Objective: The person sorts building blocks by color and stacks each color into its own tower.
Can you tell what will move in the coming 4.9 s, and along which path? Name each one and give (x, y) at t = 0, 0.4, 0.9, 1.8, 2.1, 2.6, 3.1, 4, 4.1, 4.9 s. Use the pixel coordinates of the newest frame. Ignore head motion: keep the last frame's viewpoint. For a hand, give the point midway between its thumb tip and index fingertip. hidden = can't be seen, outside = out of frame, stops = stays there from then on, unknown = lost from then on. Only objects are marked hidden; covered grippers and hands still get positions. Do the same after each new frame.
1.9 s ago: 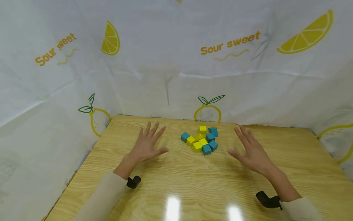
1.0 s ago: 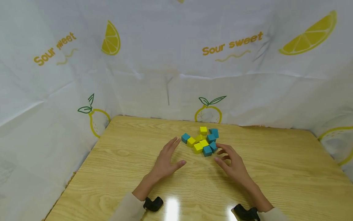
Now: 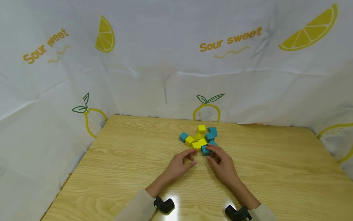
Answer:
blue cube block: (205, 150) (204, 154) (200, 157) (175, 157) stops
left hand: (201, 157) (201, 157) (197, 158) (178, 158) (175, 156) stops
right hand: (211, 153) (210, 155) (207, 158) (182, 157) (180, 157) (180, 157) (180, 157) (183, 155) (185, 155) (217, 147)

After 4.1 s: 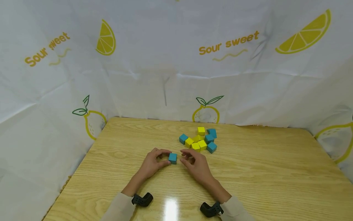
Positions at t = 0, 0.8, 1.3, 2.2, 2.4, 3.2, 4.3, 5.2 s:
blue cube block: (212, 147) (212, 147) (212, 147) (212, 146) (213, 145) (209, 143) (186, 154) (180, 158)
right hand: (185, 156) (216, 148) (219, 148) (219, 148) (220, 147) (216, 145) (193, 155) (187, 160)

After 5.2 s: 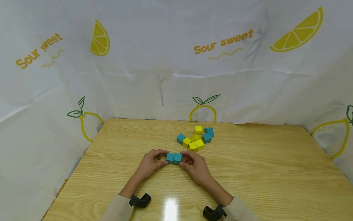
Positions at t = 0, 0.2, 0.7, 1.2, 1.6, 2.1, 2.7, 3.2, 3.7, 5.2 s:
right hand: (184, 160) (184, 160) (184, 161) (184, 160) (184, 160) (184, 160) (188, 150) (186, 139) (186, 137) (181, 140)

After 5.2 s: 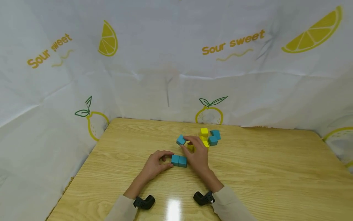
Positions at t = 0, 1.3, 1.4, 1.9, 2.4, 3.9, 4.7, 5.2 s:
blue cube block: (181, 141) (175, 156) stops
right hand: (186, 142) (182, 154) (182, 154) (182, 155) (182, 155) (198, 145) (219, 138) (218, 140)

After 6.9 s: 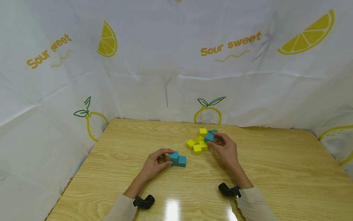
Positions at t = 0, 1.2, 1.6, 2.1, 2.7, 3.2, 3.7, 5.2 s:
blue cube block: (209, 138) (188, 151) (184, 154) (182, 156) stops
right hand: (215, 139) (194, 152) (190, 155) (188, 158) (188, 158) (188, 158) (188, 157) (219, 136)

